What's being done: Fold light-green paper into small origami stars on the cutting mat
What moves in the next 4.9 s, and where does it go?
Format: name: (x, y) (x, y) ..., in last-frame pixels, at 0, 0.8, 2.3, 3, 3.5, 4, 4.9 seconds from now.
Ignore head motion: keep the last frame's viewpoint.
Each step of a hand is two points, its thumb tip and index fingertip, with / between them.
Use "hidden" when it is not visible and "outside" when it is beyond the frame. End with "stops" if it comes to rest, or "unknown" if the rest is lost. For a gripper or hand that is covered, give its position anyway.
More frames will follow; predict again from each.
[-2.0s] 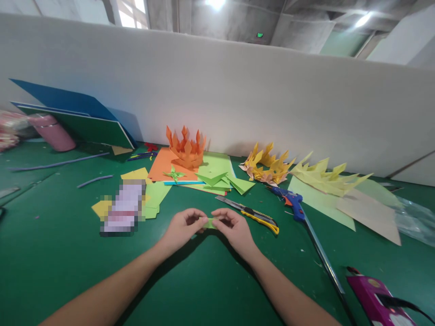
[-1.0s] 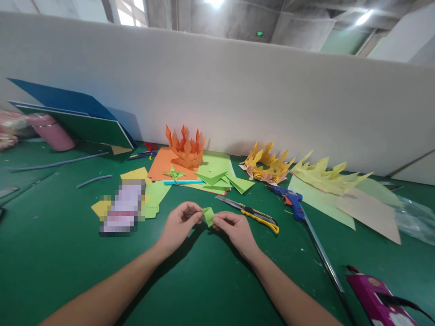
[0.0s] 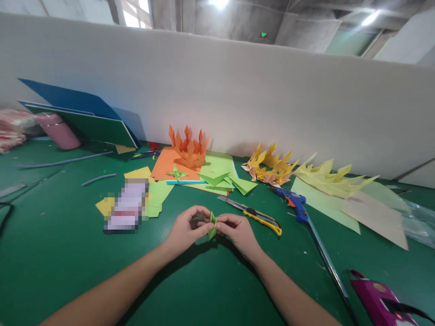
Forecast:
light-green folded paper: (213, 225) (211, 223) (206, 223) (206, 237) (201, 226) (210, 216) (212, 218)
left hand: (213, 225)/(210, 217) (209, 219)/(207, 215) (208, 216)/(196, 211) (214, 222)/(211, 227) (204, 210)/(198, 215) (212, 217)/(206, 211) (208, 222)/(198, 215)
right hand: (213, 225)/(214, 226) (214, 220)/(219, 225) (210, 224)/(216, 233) (211, 226)/(217, 241) (213, 226)/(214, 221) (216, 221)/(219, 218) (222, 219)/(219, 207)

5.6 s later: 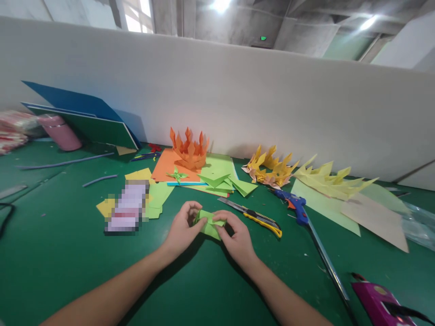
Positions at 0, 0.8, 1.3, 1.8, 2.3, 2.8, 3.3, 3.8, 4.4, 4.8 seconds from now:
light-green folded paper: (211, 225) (214, 229) (215, 230) (213, 231) (212, 228) (212, 228) (204, 218) (206, 216) stops
left hand: (207, 219)/(200, 210) (209, 223)/(206, 215) (210, 225)/(206, 215) (209, 226)/(205, 215) (209, 227)/(204, 217) (209, 226)/(204, 215) (205, 214)/(202, 207) (208, 211)/(199, 210) (209, 211)/(205, 212) (214, 218)/(208, 214)
right hand: (218, 224)/(212, 223) (219, 221)/(217, 222) (219, 222)/(217, 222) (218, 224)/(217, 222) (215, 228)/(218, 215) (219, 226)/(224, 215) (211, 230)/(209, 219) (216, 222)/(216, 219) (215, 224)/(210, 226) (213, 226)/(209, 228)

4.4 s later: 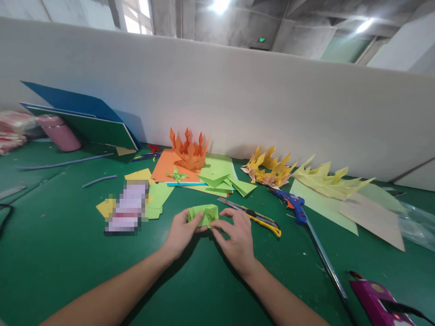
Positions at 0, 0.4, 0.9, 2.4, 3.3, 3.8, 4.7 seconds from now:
left hand: (209, 211)/(205, 212) (214, 218)/(208, 214) (212, 220)/(209, 214) (213, 218)/(208, 217) stops

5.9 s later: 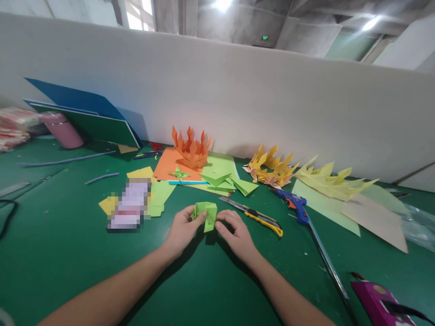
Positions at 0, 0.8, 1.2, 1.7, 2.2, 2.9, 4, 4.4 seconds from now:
light-green folded paper: (207, 216) (210, 217) (210, 220) (207, 229) (213, 226) (213, 235) (222, 227) (216, 231)
left hand: (213, 213)/(208, 215) (218, 220)/(211, 216) (216, 221)/(210, 213) (215, 219)/(211, 217) (212, 214)/(206, 215) (214, 224)/(211, 228) (215, 222)/(214, 225) (215, 223)/(208, 231)
right hand: (216, 221)/(214, 224) (215, 221)/(222, 230) (216, 223)/(222, 232) (213, 228)/(218, 237) (223, 215)/(224, 222) (220, 220)/(220, 226) (224, 216)/(222, 219) (219, 220)/(217, 219)

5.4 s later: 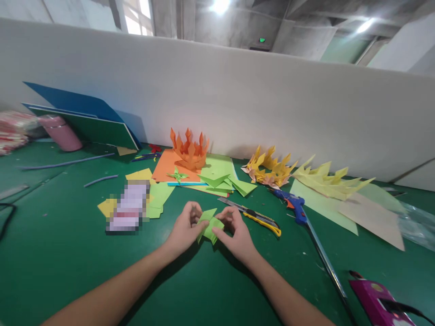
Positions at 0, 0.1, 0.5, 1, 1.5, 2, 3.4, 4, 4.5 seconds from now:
light-green folded paper: (211, 226) (211, 226) (211, 222) (210, 223) (213, 227) (214, 228) (213, 227) (207, 222) (205, 219)
left hand: (208, 222)/(201, 216) (206, 221)/(202, 218) (206, 219)/(210, 216) (208, 219)/(209, 212) (207, 224)/(213, 218) (208, 226)/(216, 220) (210, 229)/(206, 219) (211, 218)/(205, 223) (210, 212)/(204, 214)
right hand: (215, 227)/(220, 217) (216, 228)/(218, 223) (216, 229)/(210, 218) (218, 224)/(212, 219) (217, 223)/(215, 222) (218, 222)/(218, 223) (218, 230)/(224, 214) (215, 225)/(221, 212) (214, 224)/(214, 218)

